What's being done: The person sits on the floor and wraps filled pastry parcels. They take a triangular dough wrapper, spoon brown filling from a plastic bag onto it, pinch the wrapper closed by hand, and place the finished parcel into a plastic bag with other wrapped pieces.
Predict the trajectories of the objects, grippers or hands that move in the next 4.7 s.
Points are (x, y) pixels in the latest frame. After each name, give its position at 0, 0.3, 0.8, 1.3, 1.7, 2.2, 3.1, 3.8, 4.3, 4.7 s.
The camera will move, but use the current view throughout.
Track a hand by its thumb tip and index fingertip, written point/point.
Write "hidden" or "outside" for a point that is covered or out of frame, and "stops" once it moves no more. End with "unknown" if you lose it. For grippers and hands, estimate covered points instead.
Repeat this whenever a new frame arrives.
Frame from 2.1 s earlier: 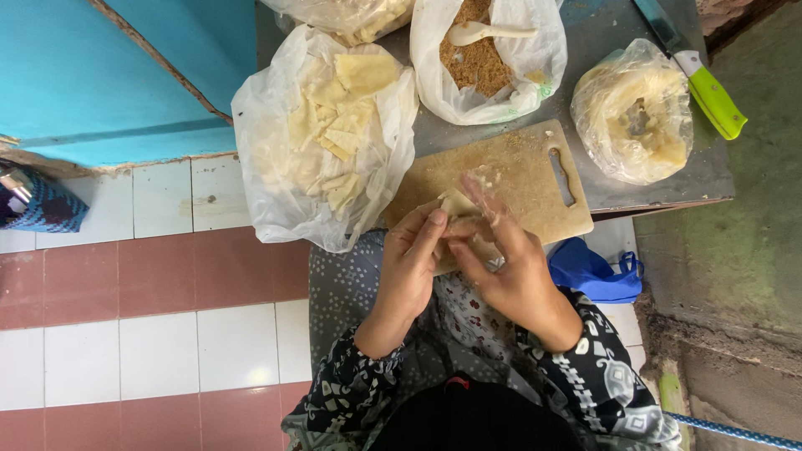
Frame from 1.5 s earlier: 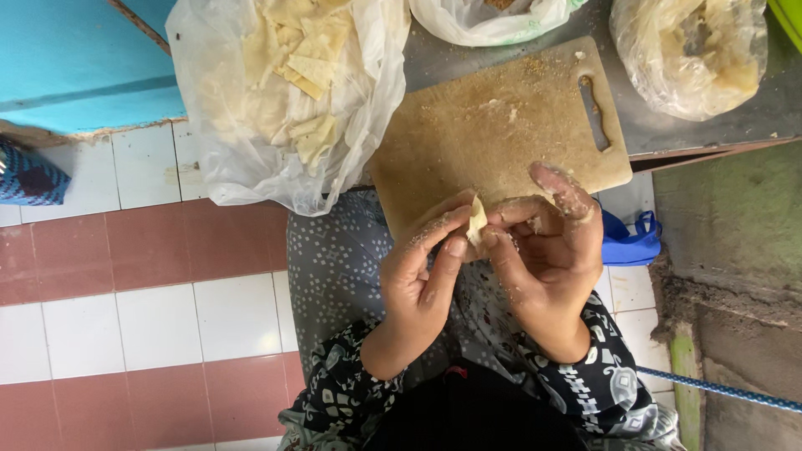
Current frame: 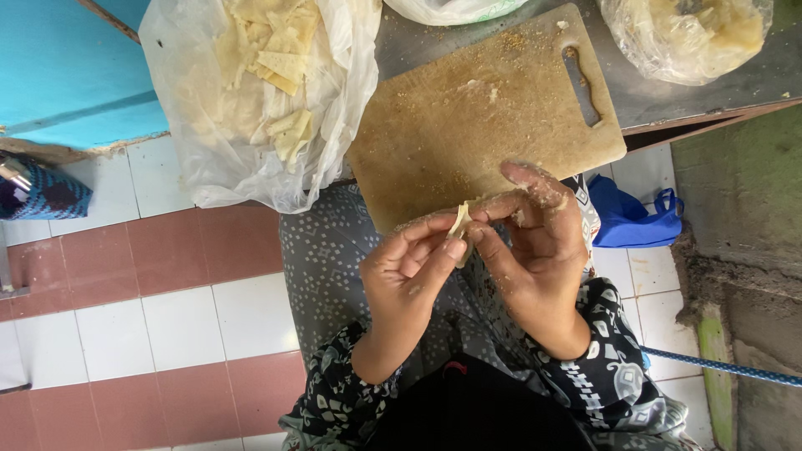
triangular dough wrapper: (460, 228) (431, 217) (289, 229) (364, 200) (437, 134) (477, 119) (466, 128) (460, 127) (468, 123) (466, 119)
left hand: (447, 241)/(448, 222) (399, 221)/(401, 212) (250, 254)/(244, 209) (341, 201)/(345, 179) (426, 132)/(432, 108) (447, 113)/(446, 84) (431, 145)/(419, 105) (426, 145)/(416, 109) (426, 137)/(421, 122) (427, 139)/(426, 112)
right hand: (475, 234)/(513, 171) (508, 212)/(528, 163) (320, 112)/(266, 67) (377, 114)/(348, 46) (503, 149)/(500, 93) (517, 121)/(527, 63) (557, 97)/(526, 82) (523, 109)/(457, 63) outside outside

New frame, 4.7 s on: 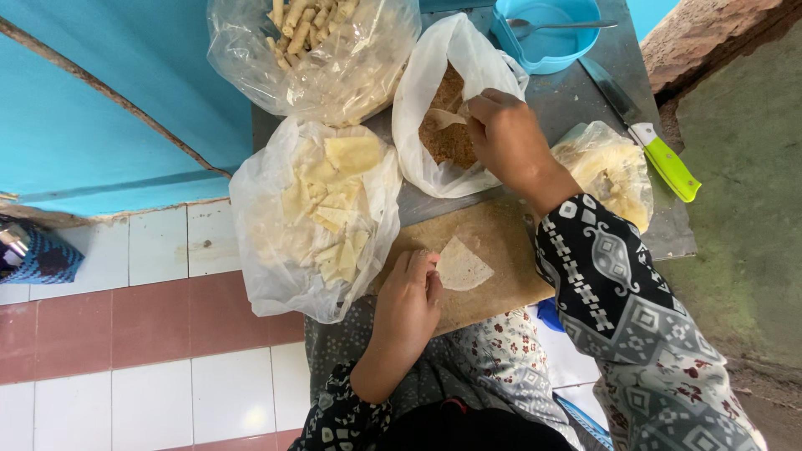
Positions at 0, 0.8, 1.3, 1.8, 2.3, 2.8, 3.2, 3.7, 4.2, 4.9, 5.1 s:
white plastic spoon: (452, 118) (490, 252) (470, 286) (428, 139) stops
left hand: (433, 276)/(434, 259) (445, 281)/(437, 257) (439, 283)/(432, 256) (450, 283)/(448, 253) (452, 282)/(441, 240) (448, 285)/(448, 271) (442, 293)/(443, 276) (436, 299)/(445, 275) (437, 297)/(444, 277) (444, 296)/(448, 278) (446, 289)/(447, 276)
right hand: (473, 118)/(475, 118) (542, 254)/(536, 245) (511, 351)/(492, 329) (496, 218)/(494, 174) (477, 266)/(476, 221) (478, 274)/(477, 247) (480, 302)/(461, 280) (462, 282)/(474, 257) (476, 289)/(469, 271) (466, 277)/(485, 245) (468, 277)/(482, 248)

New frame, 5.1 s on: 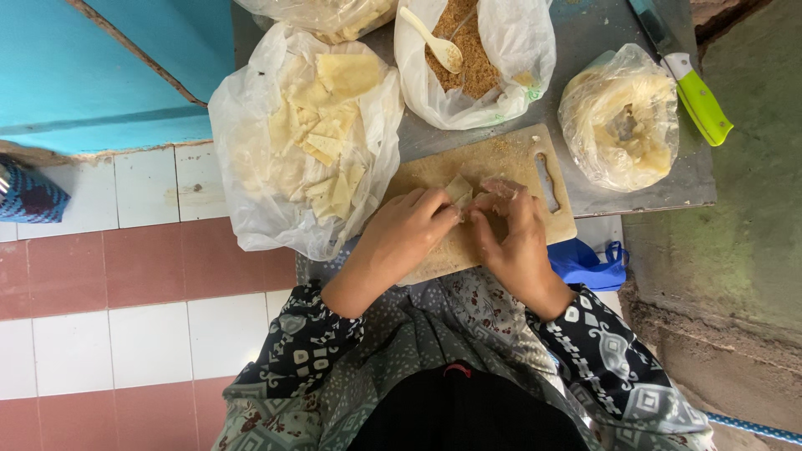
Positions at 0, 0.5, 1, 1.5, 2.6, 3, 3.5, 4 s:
left hand: (447, 229)/(449, 214) (452, 208)/(446, 200) (445, 212)/(443, 194) (443, 217)/(439, 206) (449, 207)/(444, 196) (450, 209)/(455, 175) (453, 200)/(460, 160) (454, 202)/(462, 165)
right hand: (471, 217)/(489, 185) (465, 211)/(476, 168) (461, 222)/(468, 194) (466, 214)/(476, 185) (459, 211)/(466, 183) (462, 207)/(469, 177) (462, 207)/(474, 163) (464, 202)/(476, 163)

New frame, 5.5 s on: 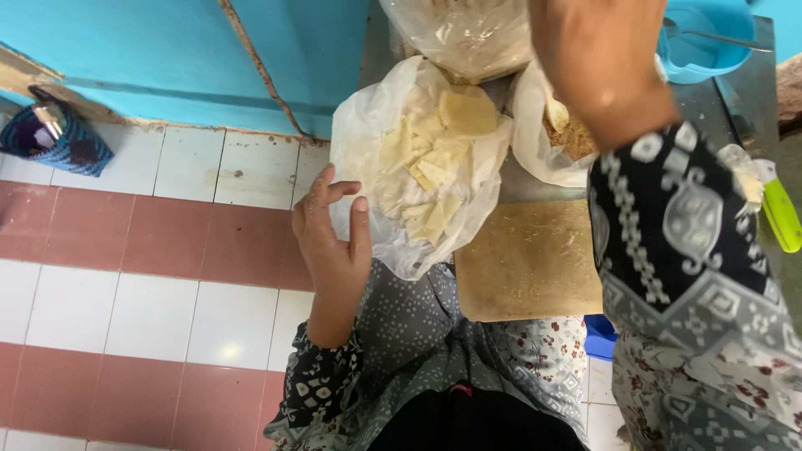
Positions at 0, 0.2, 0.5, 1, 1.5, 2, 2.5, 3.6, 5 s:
triangular dough wrapper: hidden hidden hidden hidden (453, 98) (433, 176) (445, 184) (517, 319) (471, 365)
left hand: (360, 202)/(331, 170) (369, 203)/(355, 176) (373, 199)/(367, 183) (369, 159)/(368, 155) (378, 187)/(375, 159) (431, 186)/(432, 174) (420, 189)/(422, 182) (500, 343)/(505, 325) (436, 377)/(453, 356)

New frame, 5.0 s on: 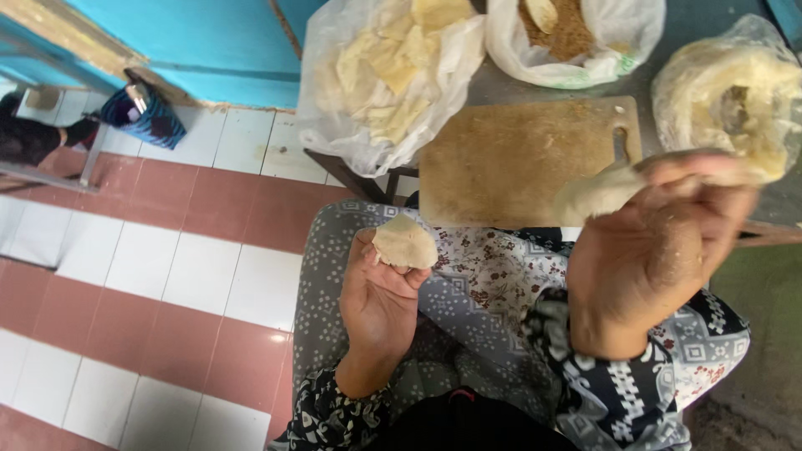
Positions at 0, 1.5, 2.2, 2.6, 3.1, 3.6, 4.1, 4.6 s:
white plastic spoon: (540, 10) (540, 10) (540, 10) (540, 10) (540, 10) (538, 1) outside outside
triangular dough wrapper: (405, 243) (510, 184) (532, 147) (509, 158) (501, 160) (509, 157) stops
left hand: (363, 247)/(387, 232) (496, 167)/(494, 153) (523, 156)/(516, 137) (496, 153)/(488, 135) (487, 152)/(476, 153) stops
right hand: (648, 189)/(673, 172) (747, 126)/(716, 108) (647, 167)/(624, 145) (537, 168)/(515, 128) (533, 173)/(504, 131) (543, 6)/outside (506, 6)/outside outside

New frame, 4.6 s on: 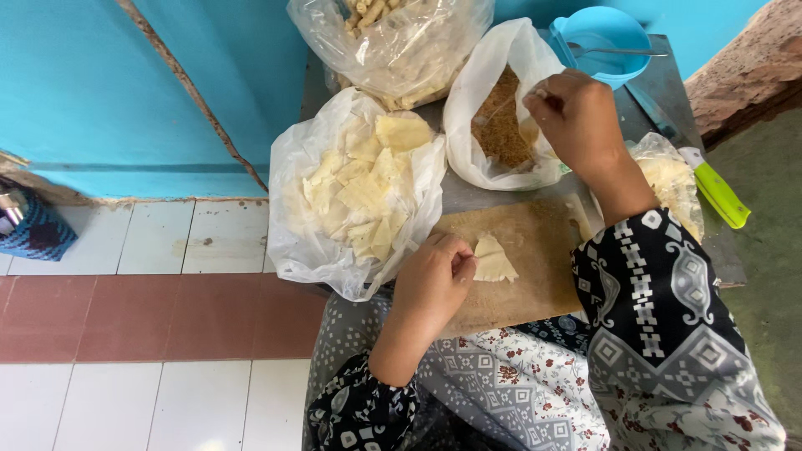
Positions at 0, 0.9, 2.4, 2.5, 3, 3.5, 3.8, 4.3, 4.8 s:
white plastic spoon: (531, 96) (543, 134) (528, 155) (522, 151) (520, 159) stops
left hand: (473, 261)/(465, 258) (466, 260)/(458, 261) (472, 269)/(476, 256) (476, 266)/(477, 255) (479, 264)/(475, 261) (479, 266)/(471, 253) (478, 271)/(477, 260) (466, 281)/(473, 271) (484, 264)/(474, 260)
right hand: (529, 101)/(535, 101) (599, 115)/(583, 127) (537, 192)/(527, 168) (541, 178)/(523, 148) (506, 276)/(513, 267) (491, 265)/(497, 248) (503, 287)/(493, 265) (498, 272)/(501, 262) (498, 269)/(507, 264)

